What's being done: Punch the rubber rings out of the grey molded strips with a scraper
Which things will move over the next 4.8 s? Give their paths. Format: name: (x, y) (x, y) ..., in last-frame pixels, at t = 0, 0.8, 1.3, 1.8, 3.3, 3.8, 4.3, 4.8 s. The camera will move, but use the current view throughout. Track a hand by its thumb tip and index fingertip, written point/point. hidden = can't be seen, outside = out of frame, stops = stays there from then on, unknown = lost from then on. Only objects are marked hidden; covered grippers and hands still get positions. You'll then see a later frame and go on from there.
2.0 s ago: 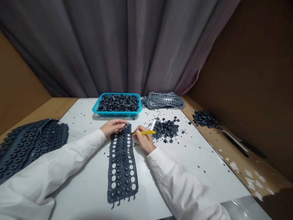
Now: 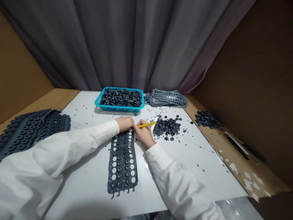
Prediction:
yellow scraper: (145, 125) (146, 119) (144, 119) (148, 117) (145, 118) (149, 115) (144, 118) (144, 117)
grey molded rubber strip: (123, 157) (123, 155) (123, 156) (124, 153) (124, 150) (124, 150) (124, 151) (124, 147)
left hand: (131, 128)/(131, 129) (129, 116)/(129, 117) (132, 125)/(132, 124) (127, 115)/(129, 116) (128, 92)/(132, 90) (117, 95)/(120, 91) (130, 125)/(131, 124) (128, 115)/(128, 116)
right hand: (136, 127)/(138, 128) (137, 121)/(139, 122) (136, 121)/(138, 122) (138, 119)/(140, 120) (138, 119)/(138, 120) (138, 117)/(140, 118) (134, 121)/(136, 122) (134, 121)/(136, 121)

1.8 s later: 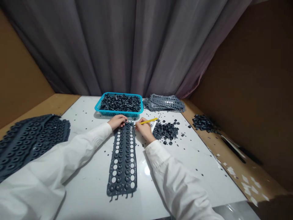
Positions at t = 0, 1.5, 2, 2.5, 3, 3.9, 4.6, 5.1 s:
grey molded rubber strip: (123, 158) (123, 155) stops
left hand: (126, 120)/(128, 121) (127, 98)/(130, 95) (116, 100)/(120, 96) (129, 130)/(130, 129) (127, 119)/(127, 120) (132, 125)/(131, 126) (131, 119)/(130, 120) (128, 117)/(130, 119)

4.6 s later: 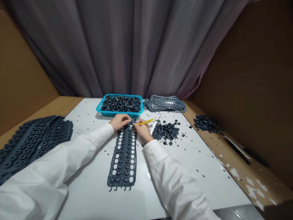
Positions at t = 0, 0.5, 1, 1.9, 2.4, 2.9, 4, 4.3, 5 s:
yellow scraper: (144, 123) (145, 123) (146, 122) (144, 122) (144, 123) (144, 123) (146, 128) stops
left hand: (131, 120)/(130, 121) (128, 118)/(130, 120) (131, 121)/(132, 122) (132, 122)/(131, 124) (116, 100)/(116, 100) (112, 96)/(115, 94) (131, 131)/(134, 130) stops
right hand: (135, 124)/(137, 126) (135, 124)/(137, 126) (137, 122)/(137, 123) (137, 123)/(137, 124) (136, 123)/(136, 125) (136, 123)/(137, 124) (136, 129)/(138, 130) stops

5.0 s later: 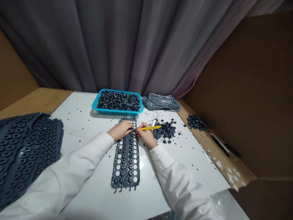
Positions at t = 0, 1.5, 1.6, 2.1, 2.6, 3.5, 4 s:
yellow scraper: (148, 128) (148, 130) (148, 130) (153, 131) (150, 132) (152, 134) (151, 134)
left hand: (132, 130)/(134, 129) (132, 133)/(134, 134) (133, 132)/(133, 135) (131, 131)/(134, 130) (132, 135)/(134, 136) (133, 136)/(136, 135) (134, 138)/(132, 140)
right hand: (138, 129)/(139, 130) (137, 131)/(139, 132) (137, 132)/(139, 132) (139, 133)/(142, 133) (138, 134)/(141, 134) (138, 137)/(141, 137) (138, 138)/(141, 138)

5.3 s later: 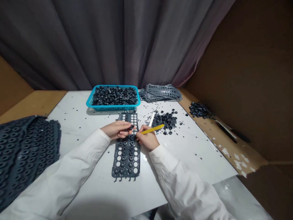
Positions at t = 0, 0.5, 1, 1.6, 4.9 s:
grey molded rubber strip: (127, 144) (127, 145) (127, 145) (127, 146) (115, 133)
left hand: (132, 126)/(134, 129) (127, 115)/(130, 120) (112, 88)/(110, 85) (132, 134)/(132, 133) unknown
right hand: (137, 133)/(140, 134) (138, 133)/(141, 133) (142, 129)/(145, 130) (137, 134)/(140, 134) unknown

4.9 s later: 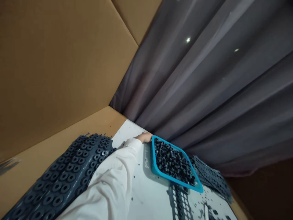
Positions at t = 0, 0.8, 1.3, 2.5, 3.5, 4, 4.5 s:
grey molded rubber strip: (182, 211) (182, 211) (182, 211) (182, 211) outside outside outside
blue basket of rubber rings: hidden (171, 166) (170, 161) (159, 143) (170, 154) stops

